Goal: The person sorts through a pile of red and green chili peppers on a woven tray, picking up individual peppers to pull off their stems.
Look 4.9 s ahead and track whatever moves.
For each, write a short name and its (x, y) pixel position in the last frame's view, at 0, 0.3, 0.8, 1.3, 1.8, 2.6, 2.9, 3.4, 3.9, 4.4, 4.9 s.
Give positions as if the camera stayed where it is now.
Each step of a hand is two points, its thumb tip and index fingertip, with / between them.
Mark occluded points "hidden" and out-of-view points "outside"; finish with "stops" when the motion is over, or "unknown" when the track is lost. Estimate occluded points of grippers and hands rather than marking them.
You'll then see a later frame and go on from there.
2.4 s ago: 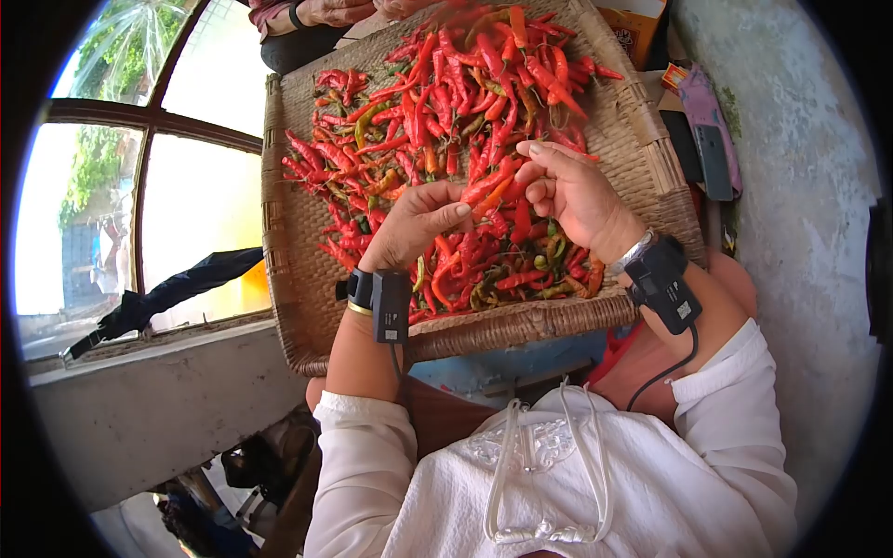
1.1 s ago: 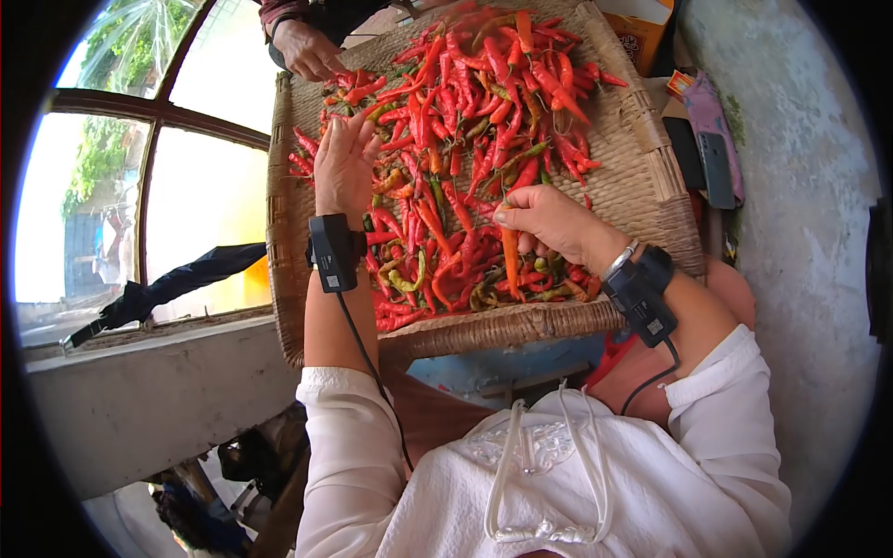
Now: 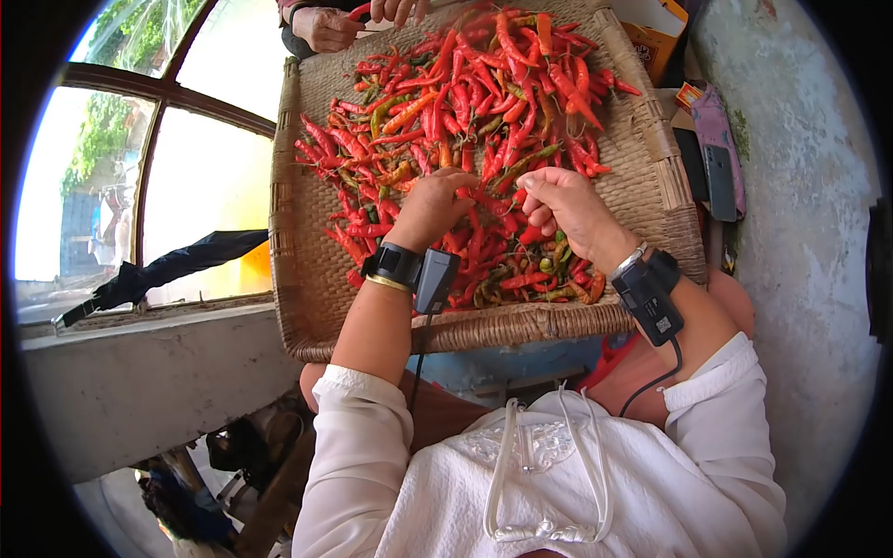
tapered red chili pepper: (484, 199) (487, 204) (453, 205) (378, 146) hidden hidden hidden hidden hidden hidden hidden
straight red chili pepper: hidden hidden hidden hidden hidden (565, 96) (518, 168) (487, 196) (492, 184) (377, 121) hidden
left hand: (470, 201)/(475, 180) (467, 203)/(468, 191) (421, 191)/(423, 192) (332, 142)/(337, 140) (443, 171)/(432, 147) (489, 211)/(490, 200) (509, 193)/(510, 184) (461, 172)/(464, 174) (496, 194)/(511, 195) (357, 136)/(371, 129) (493, 179)/(501, 176)
right hand: (527, 178)/(519, 187) (530, 179)/(528, 187) (545, 237)/(531, 218) (538, 233)/(528, 225) (557, 236)/(554, 217) (562, 119)/(566, 85) (533, 184)/(531, 167) (523, 215)/(524, 201) (507, 246)/(497, 250) (545, 181)/(537, 173) (511, 193)/(511, 199)

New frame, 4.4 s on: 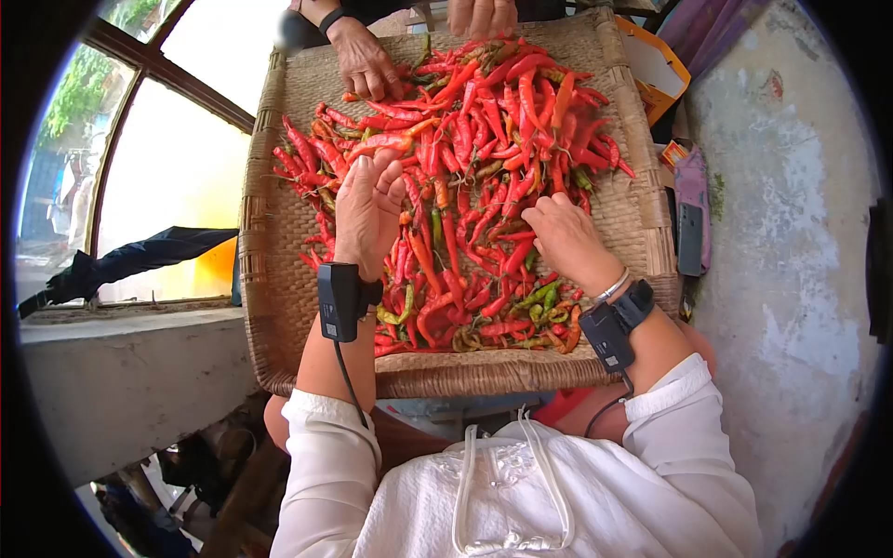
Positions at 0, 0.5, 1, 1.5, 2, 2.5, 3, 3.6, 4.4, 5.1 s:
long thin red chili pepper: hidden (510, 233) (393, 128) (397, 128) (397, 128) hidden hidden hidden hidden hidden
long bright red chili pepper: hidden hidden (513, 249) (509, 246) (426, 146) (383, 136) stops
large orange-red chili pepper: hidden hidden hidden hidden hidden hidden hidden hidden (611, 186) (580, 177)
left hand: (358, 157)/(372, 150) (498, 229)/(503, 225) (366, 157)/(386, 150) (501, 247)/(504, 241) (436, 188)/(442, 195) (519, 268)/(526, 252) (437, 183)/(450, 178) (524, 292)/(534, 271) (555, 257)/(552, 232) (537, 222)/(548, 218)
right hand: (541, 232)/(535, 223) (512, 244)/(509, 248) (541, 239)/(539, 233) (530, 244)/(531, 239) (513, 245)/(511, 234) (529, 267)/(534, 263) (570, 194)/(578, 171) (550, 237)/(559, 224) (578, 215)/(570, 220) (540, 215)/(536, 221)

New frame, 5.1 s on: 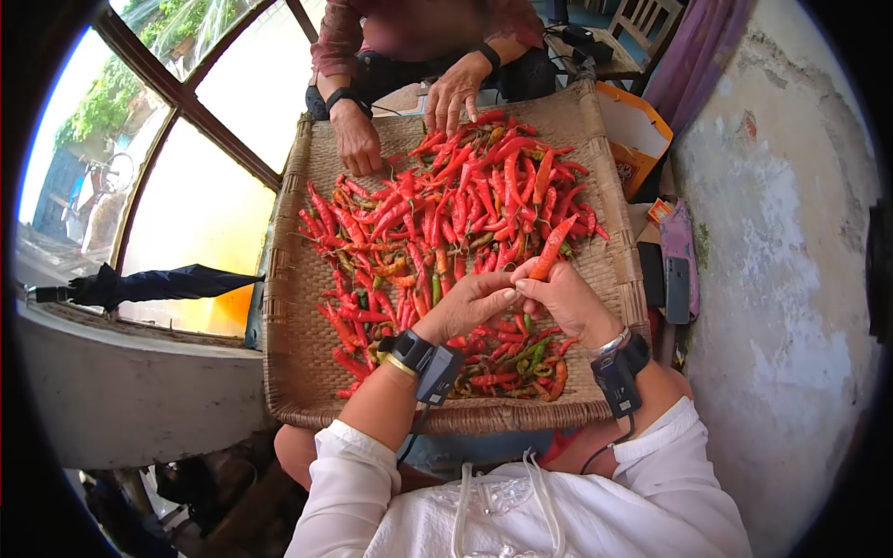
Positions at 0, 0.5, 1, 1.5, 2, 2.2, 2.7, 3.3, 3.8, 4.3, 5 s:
large orange-red chili pepper: (551, 248) (495, 263) (401, 212) (401, 212) (401, 212) (401, 212) hidden hidden hidden hidden hidden
pointed red chili pepper: hidden hidden hidden (512, 296) (500, 273) (463, 245) (410, 214) hidden hidden hidden hidden
curled red chili pepper: hidden hidden hidden hidden hidden hidden (506, 268) (482, 295) (386, 227) hidden hidden
small red chili pepper: hidden hidden hidden hidden hidden hidden hidden hidden (513, 256) (494, 282) (407, 210)
left hand: (514, 287)/(526, 284) (502, 282)/(504, 293) (481, 274)/(474, 263) (501, 308)/(496, 287) (486, 266)/(487, 255) (438, 236)/(448, 238) (487, 265)/(498, 265) (487, 279)/(488, 297) (357, 230)/(403, 226) (488, 284)/(492, 284) (418, 241)/(418, 219)
right hand: (517, 281)/(514, 287) (508, 317)/(516, 316) (527, 310)/(534, 299) (522, 308)/(527, 291) (514, 287)/(518, 280) (545, 247)/(548, 235) (523, 259)/(519, 243) (505, 334)/(501, 317) (532, 285)/(536, 265) (509, 295)/(503, 288) (485, 332)/(484, 336)

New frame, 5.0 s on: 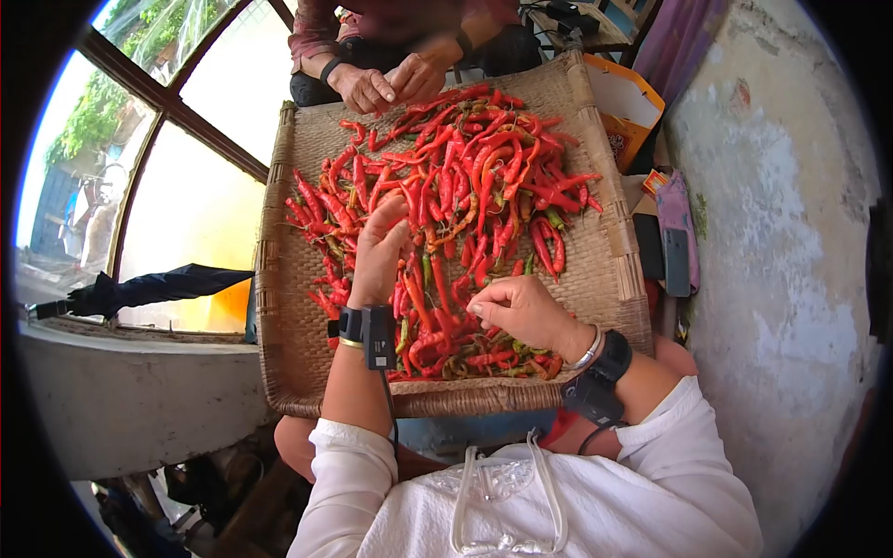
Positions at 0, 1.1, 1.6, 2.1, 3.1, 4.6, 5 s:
left hand: (403, 219)/(402, 197) (473, 266)/(466, 238) (492, 292)/(498, 270) (517, 295)/(515, 281) (499, 309)/(503, 292) (492, 262)/(486, 236) (510, 219)/(481, 167)
right hand: (475, 308)/(476, 313) (525, 260)/(505, 234) (515, 266)/(510, 258) (498, 281)/(502, 275) (525, 289)/(518, 280) (537, 246)/(539, 214) (541, 226)/(556, 186)

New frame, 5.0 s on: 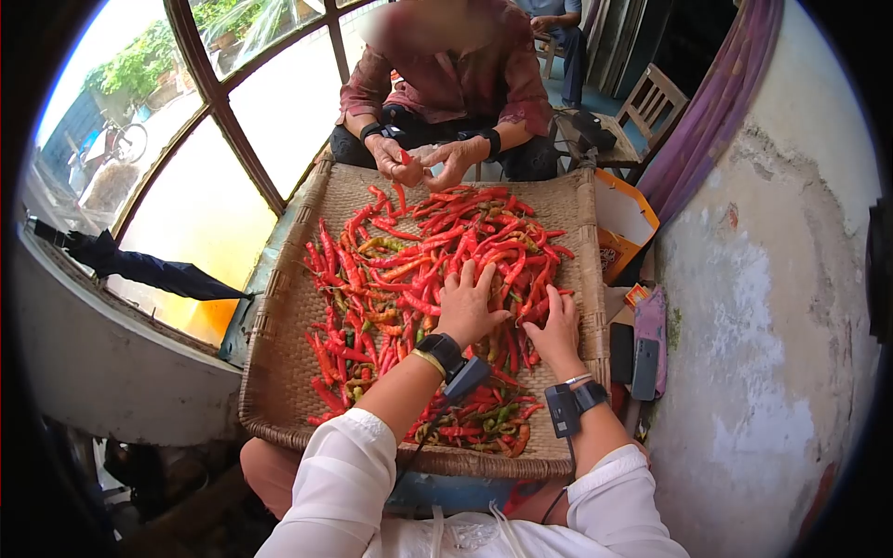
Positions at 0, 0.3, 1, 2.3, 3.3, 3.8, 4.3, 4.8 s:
curved red chili pepper: hidden hidden hidden hidden hidden (504, 364) (492, 345) hidden
left hand: (504, 314)/(489, 265) (494, 320)/(499, 277) (470, 370)/(479, 340) (509, 380)/(509, 368) (471, 348)/(468, 328) (482, 370)/(479, 350) (473, 337)/(479, 342) (477, 351)/(471, 333)
right hand: (529, 324)/(549, 291) (514, 329)/(531, 293) (519, 385)/(530, 376) (498, 355)/(497, 350) (506, 387)/(502, 367) (522, 369)/(519, 362) (505, 363)/(502, 341) (508, 374)/(510, 349)

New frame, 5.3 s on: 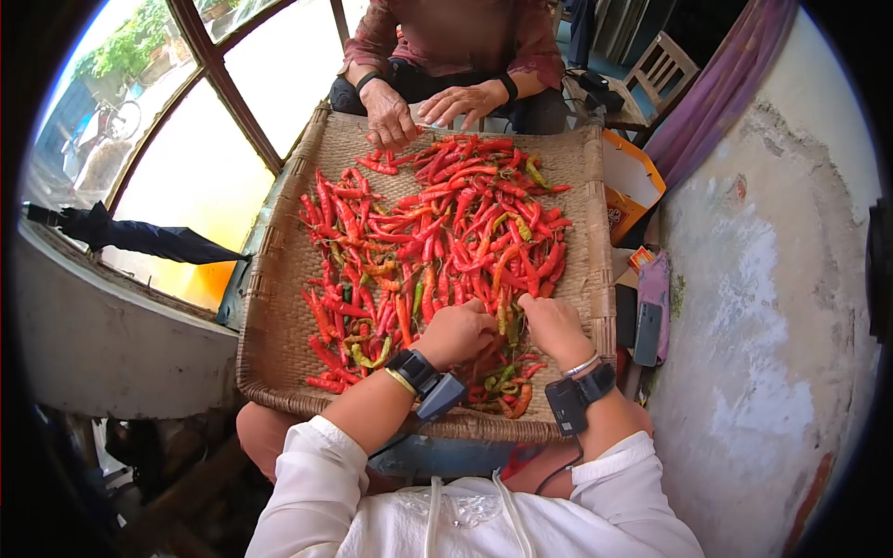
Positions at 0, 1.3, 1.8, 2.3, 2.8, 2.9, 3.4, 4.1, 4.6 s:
long curved orange-red chili pepper: hidden hidden hidden hidden hidden (501, 296) (501, 315) (502, 280) hidden
left hand: (489, 344)/(490, 331) (418, 244)/(430, 254) (492, 325)/(489, 302) (496, 314)/(494, 283) (493, 318)/(496, 284) (496, 314)/(498, 283) (498, 311)/(502, 286) (498, 314)/(508, 318) (494, 317)/(494, 303)
right hand: (533, 315)/(530, 309) (506, 315)/(511, 268) (509, 323)/(505, 289) (509, 310)/(503, 298) (503, 317)/(501, 294) (500, 309)/(500, 289) (507, 300)/(508, 287) (554, 264)/(544, 262) (501, 338)/(495, 319)

